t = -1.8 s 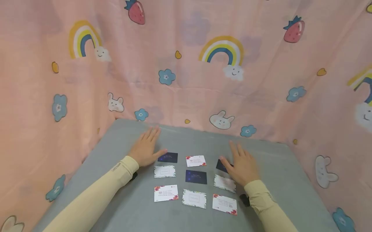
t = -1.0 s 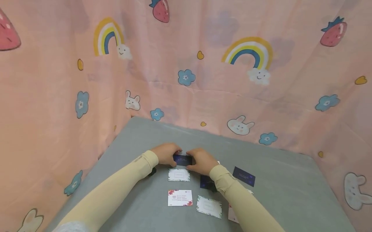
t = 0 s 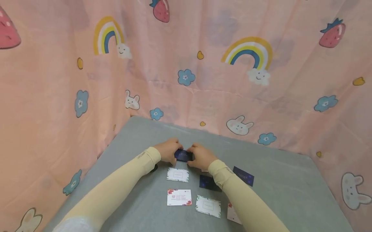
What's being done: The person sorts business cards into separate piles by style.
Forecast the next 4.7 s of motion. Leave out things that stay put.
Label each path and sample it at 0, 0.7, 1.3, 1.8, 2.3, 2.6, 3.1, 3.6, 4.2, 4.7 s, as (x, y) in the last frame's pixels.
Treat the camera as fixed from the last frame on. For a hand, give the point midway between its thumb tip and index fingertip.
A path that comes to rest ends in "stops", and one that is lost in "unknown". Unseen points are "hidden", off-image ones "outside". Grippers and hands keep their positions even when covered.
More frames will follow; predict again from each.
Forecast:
dark blue business card: (209, 184) (209, 184) (211, 183) (211, 185) (204, 180) (189, 161) (184, 151) (184, 153) (185, 153) (188, 154)
left hand: (185, 156) (193, 157) (213, 182) (212, 184) (204, 180) (191, 161) (185, 150) (185, 151) (186, 151) (193, 151)
right hand: (193, 157) (201, 158) (223, 185) (220, 185) (213, 180) (199, 162) (193, 151) (193, 152) (192, 153) (203, 154)

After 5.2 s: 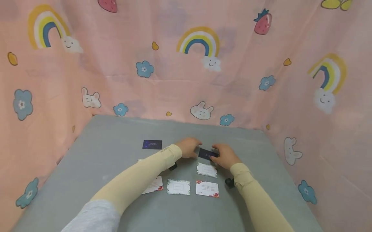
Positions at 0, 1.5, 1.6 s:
right hand: (216, 152) (218, 160) unknown

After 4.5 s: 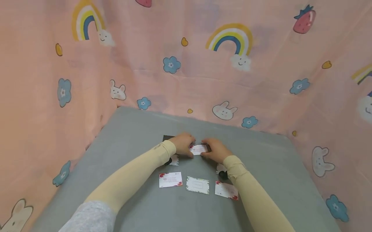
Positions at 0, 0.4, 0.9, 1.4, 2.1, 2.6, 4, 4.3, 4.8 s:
white card with red flowers: (170, 180) (170, 180) (170, 180) (170, 180) (170, 179) (174, 177) (197, 147) stops
left hand: (200, 148) (199, 150) (197, 145) (192, 149) (172, 180) (175, 178) (198, 147) (197, 147) (211, 156)
right hand: (207, 147) (207, 149) (204, 146) (204, 151) (180, 179) (182, 177) (206, 146) (205, 146) (219, 155)

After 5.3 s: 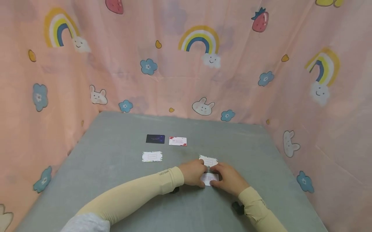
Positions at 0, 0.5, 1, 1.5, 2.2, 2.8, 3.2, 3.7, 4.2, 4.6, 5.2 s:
white card with red flowers: (210, 179) (209, 182) (211, 183) (210, 182) (185, 154) (175, 139) (176, 139) (175, 139) (178, 139) stops
left hand: (209, 180) (207, 182) (209, 183) (209, 183) (188, 154) (178, 139) (179, 139) (177, 136) (156, 136) (155, 137) (153, 154)
right hand: (215, 176) (215, 181) (216, 182) (216, 183) (193, 155) (185, 140) (186, 139) (185, 139) (165, 137) (164, 138) (160, 154)

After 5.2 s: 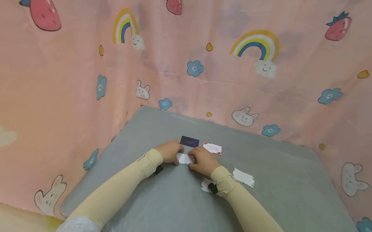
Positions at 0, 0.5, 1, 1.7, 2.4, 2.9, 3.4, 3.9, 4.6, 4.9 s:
white card with green leafy border: (185, 159) (207, 160) (237, 155) (236, 152) (236, 154) (236, 154) (236, 154) hidden hidden hidden
white card with green leafy border: (244, 177) (244, 177) (244, 177) (244, 177) (248, 177) (247, 179) (242, 172) (237, 155) stops
left hand: (187, 158) (207, 159) (236, 153) (236, 152) (246, 169) (244, 177) (240, 170) (236, 154) stops
right hand: (194, 159) (215, 161) (243, 156) (243, 153) (252, 172) (252, 180) (250, 175) (246, 157) (244, 154) (244, 155)

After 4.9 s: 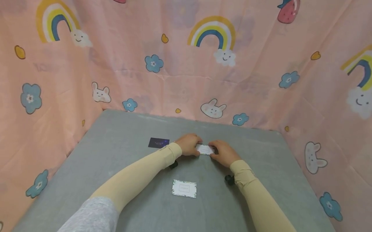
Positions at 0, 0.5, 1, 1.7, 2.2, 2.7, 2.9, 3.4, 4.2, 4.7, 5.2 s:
white card with green leafy border: (184, 188) (184, 188) (184, 188) (186, 188) (197, 174) (206, 149) (206, 149) (205, 150) (205, 149) (206, 150) hidden
left hand: (206, 147) (206, 149) (187, 177) (186, 188) (196, 173) (206, 149) (207, 148) (205, 147) (205, 146) (204, 146) (185, 143)
right hand: (215, 149) (216, 149) (201, 179) (196, 188) (206, 174) (216, 150) (216, 149) (215, 149) (214, 149) (214, 149) (194, 146)

